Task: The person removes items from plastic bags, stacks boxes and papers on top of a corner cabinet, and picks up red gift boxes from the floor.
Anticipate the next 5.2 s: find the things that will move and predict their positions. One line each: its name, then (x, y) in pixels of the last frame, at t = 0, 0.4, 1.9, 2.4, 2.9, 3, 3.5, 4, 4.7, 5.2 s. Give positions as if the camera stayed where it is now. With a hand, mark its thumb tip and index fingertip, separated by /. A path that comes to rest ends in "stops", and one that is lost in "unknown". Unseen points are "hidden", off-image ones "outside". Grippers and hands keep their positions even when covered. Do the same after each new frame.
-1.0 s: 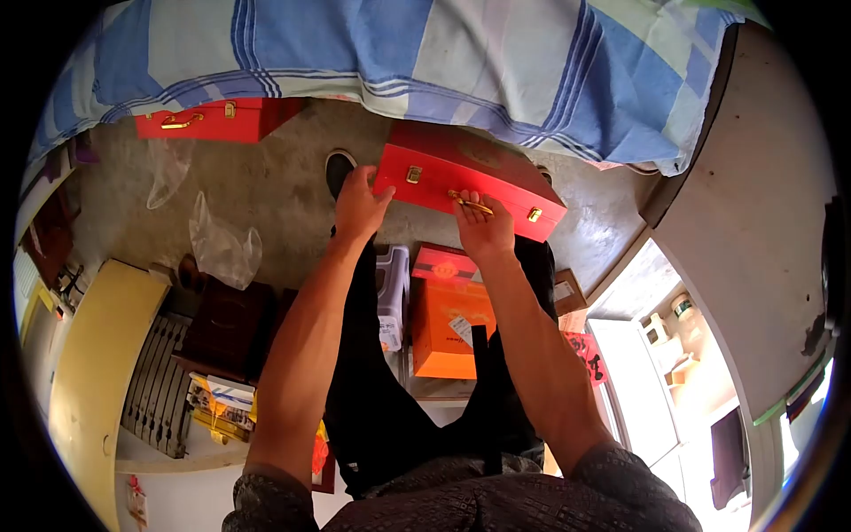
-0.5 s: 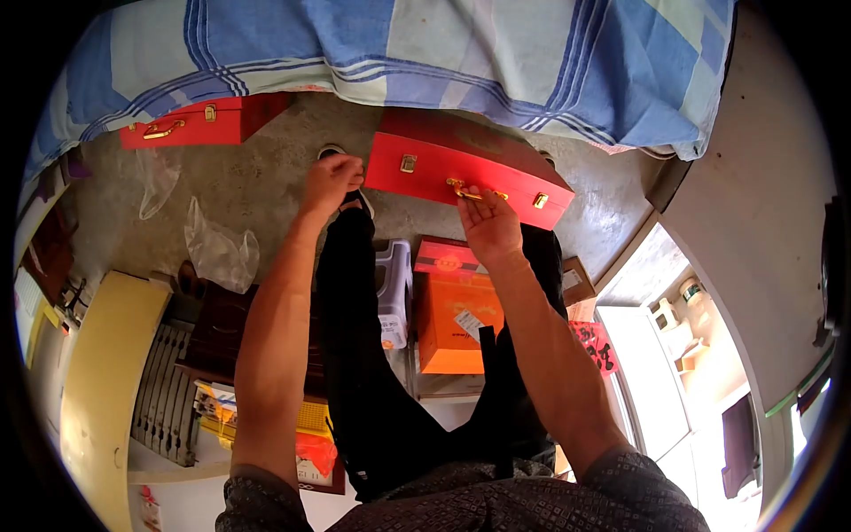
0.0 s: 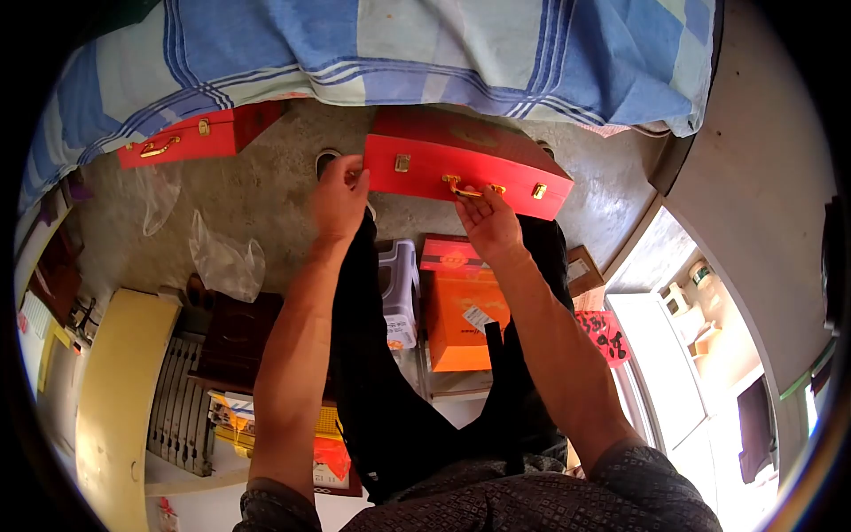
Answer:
red gift box with gold handle: (465, 162) (471, 163) (448, 163) (450, 158) (494, 172) (520, 185) (642, 257) (679, 281) (678, 282) (706, 295)
red gift box with gold handle: (193, 134) (193, 134) (190, 147) (187, 155) (253, 218) (276, 227) (472, 266) (560, 279) (622, 273) (699, 260)
left hand: (367, 172)/(358, 157) (406, 169)/(393, 164) (144, 138)/(151, 135) (152, 156)/(157, 169) (213, 227)/(218, 251) (243, 243)/(247, 275) (459, 313)/(452, 327) (576, 336)/(563, 341) (627, 338)/(624, 332) (701, 310)/(699, 305)
right hand: (487, 188)/(480, 187) (485, 187)/(476, 190) (449, 201)/(463, 200) (444, 196)/(464, 200) (496, 223)/(508, 216) (521, 240)/(529, 228) (636, 298)/(635, 291) (682, 305)/(679, 319) (683, 306)/(680, 316) (706, 312)/(697, 324)

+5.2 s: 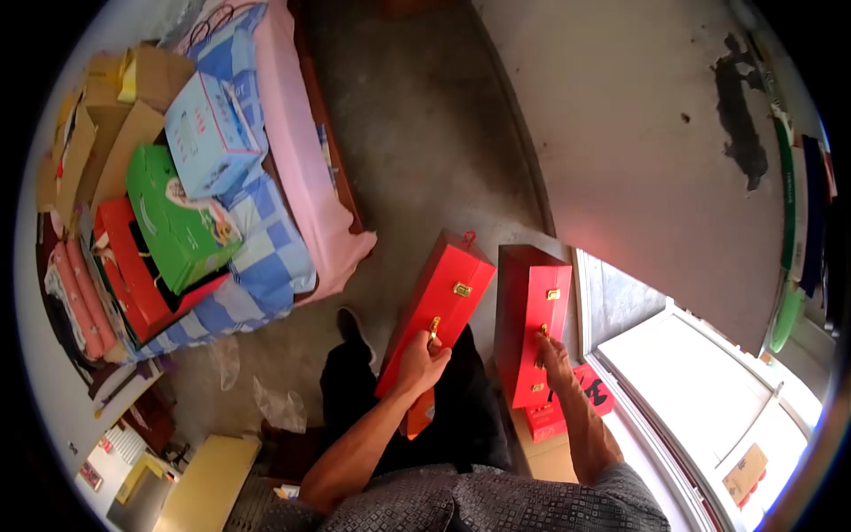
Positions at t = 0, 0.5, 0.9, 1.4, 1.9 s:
red gift box with gold handle: (532, 322) (547, 261) (531, 151) (491, 52) (463, 19)
red gift box with gold handle: (436, 314) (436, 225) (406, 114) (387, 42) (375, 19)
left hand: (450, 350)/(436, 348) (462, 255)/(444, 256) (438, 124)/(418, 130) (411, 45)/(396, 56) (392, 25)/(379, 29)
right hand: (541, 337)/(540, 352) (563, 269)/(566, 284) (537, 151)/(539, 167) (501, 43)/(502, 61) (467, 8)/(470, 21)

